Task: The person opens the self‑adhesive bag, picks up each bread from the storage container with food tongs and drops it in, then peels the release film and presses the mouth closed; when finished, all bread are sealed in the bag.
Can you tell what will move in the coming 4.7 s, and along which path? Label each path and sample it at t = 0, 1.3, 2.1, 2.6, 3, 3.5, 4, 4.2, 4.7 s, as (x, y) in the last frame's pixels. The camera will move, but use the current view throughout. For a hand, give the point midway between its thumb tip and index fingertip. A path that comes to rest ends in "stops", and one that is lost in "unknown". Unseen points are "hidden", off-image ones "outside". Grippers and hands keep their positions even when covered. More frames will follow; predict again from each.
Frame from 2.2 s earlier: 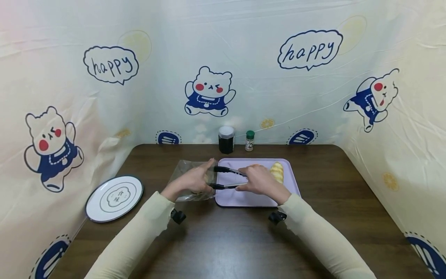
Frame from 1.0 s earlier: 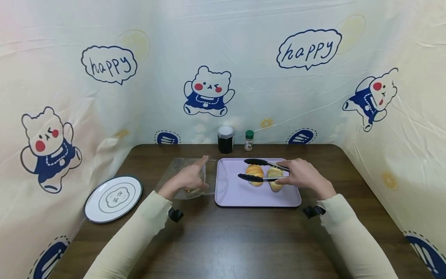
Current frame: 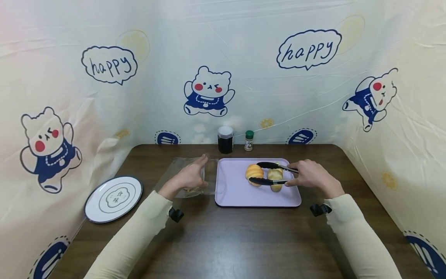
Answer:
black-tipped metal tongs: (282, 174) (261, 173) (249, 174) (241, 176) (237, 177) (232, 179) stops
round striped orange bun: (254, 175) (226, 173) (217, 177) (213, 177) (210, 178) (206, 178) stops
right hand: (280, 177) (259, 174) (247, 176) (239, 176) (235, 178) (229, 179) stops

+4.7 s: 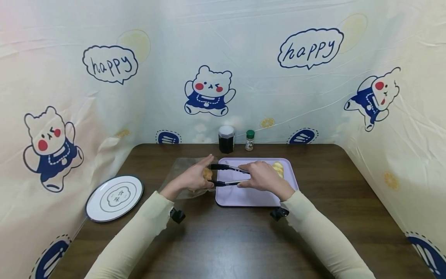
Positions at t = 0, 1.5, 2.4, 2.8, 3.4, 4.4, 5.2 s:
black-tipped metal tongs: (234, 176) (251, 173) (294, 175) (296, 177) (298, 181) (304, 185) (278, 182)
pale yellow croissant-shaped bread: (278, 172) (278, 172) (278, 172) (276, 178) (274, 180) (269, 177) (236, 180)
right hand: (232, 177) (249, 174) (294, 180) (295, 183) (296, 184) (302, 188) (277, 184)

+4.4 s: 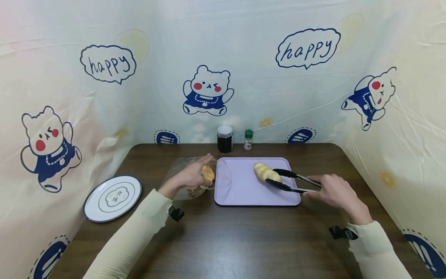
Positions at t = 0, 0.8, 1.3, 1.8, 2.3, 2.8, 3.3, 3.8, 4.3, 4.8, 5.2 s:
black-tipped metal tongs: (302, 184) (276, 181) (268, 180) (258, 179) (254, 177) (251, 178) (246, 179) (244, 178) (241, 177) (245, 177) (250, 181)
pale yellow croissant-shaped bread: (268, 174) (239, 176) (230, 176) (223, 172) (221, 167) (218, 169) (216, 171) (214, 171) (211, 170) (214, 171) (215, 171)
right hand: (300, 187) (276, 183) (267, 182) (256, 181) (252, 180) (248, 181) (244, 181) (241, 180) (238, 180) (243, 180) (248, 183)

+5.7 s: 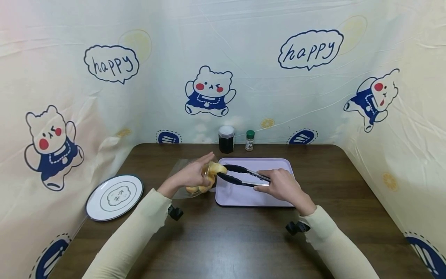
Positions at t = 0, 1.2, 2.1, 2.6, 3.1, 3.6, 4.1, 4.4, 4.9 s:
black-tipped metal tongs: (252, 179) (245, 178) (239, 176) (248, 178) (266, 176) (292, 166) (306, 167) (313, 169) (316, 173)
right hand: (249, 182) (242, 180) (236, 178) (245, 180) (264, 178) (288, 170) (303, 172) (310, 176) (314, 180)

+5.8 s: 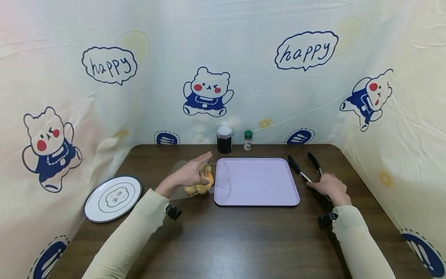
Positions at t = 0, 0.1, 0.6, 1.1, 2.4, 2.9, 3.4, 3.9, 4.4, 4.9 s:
clear self-adhesive plastic bag: (194, 179) (194, 179) (195, 177) (197, 173) (216, 164) (218, 164) (223, 163) (230, 170) (239, 173) (240, 173)
round striped orange bun: (208, 180) (208, 180) (206, 175) (207, 169) (221, 160) (222, 160) (227, 159) (234, 158) (240, 158) (239, 158)
pale yellow croissant-shaped bread: (205, 169) (205, 169) (199, 165) (196, 162) hidden hidden hidden (219, 168) (227, 172) (227, 173)
round striped orange bun: (195, 189) (195, 189) (195, 185) (198, 181) (216, 172) (217, 173) (223, 171) (237, 175) (247, 175) (248, 176)
left hand: (204, 168) (204, 168) (199, 161) (196, 153) (207, 143) (212, 145) (211, 143) (209, 140) (202, 145) (211, 146)
right hand: (310, 186) (310, 184) (305, 169) (283, 166) (220, 174) (218, 167) (224, 160) (234, 146) (241, 143) (242, 144)

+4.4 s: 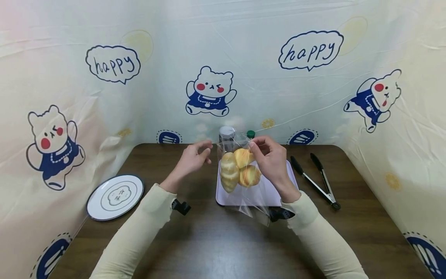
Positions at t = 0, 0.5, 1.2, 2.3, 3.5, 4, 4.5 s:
clear self-adhesive plastic bag: (241, 174) (242, 173) (239, 171) (229, 157) (230, 155) (227, 160) (225, 164)
round striped orange bun: (242, 158) (242, 158) (242, 157) (231, 154) (231, 152) (230, 159) (227, 161)
pale yellow croissant-shaped bread: (229, 172) (229, 173) (229, 175) (220, 171) (226, 170) (224, 178) (222, 181)
left hand: (205, 145) (213, 146) (209, 144) (210, 137) (209, 135) (214, 136) (217, 137)
right hand: (244, 143) (245, 144) (253, 142) (249, 149) (261, 144) (257, 146) (237, 138)

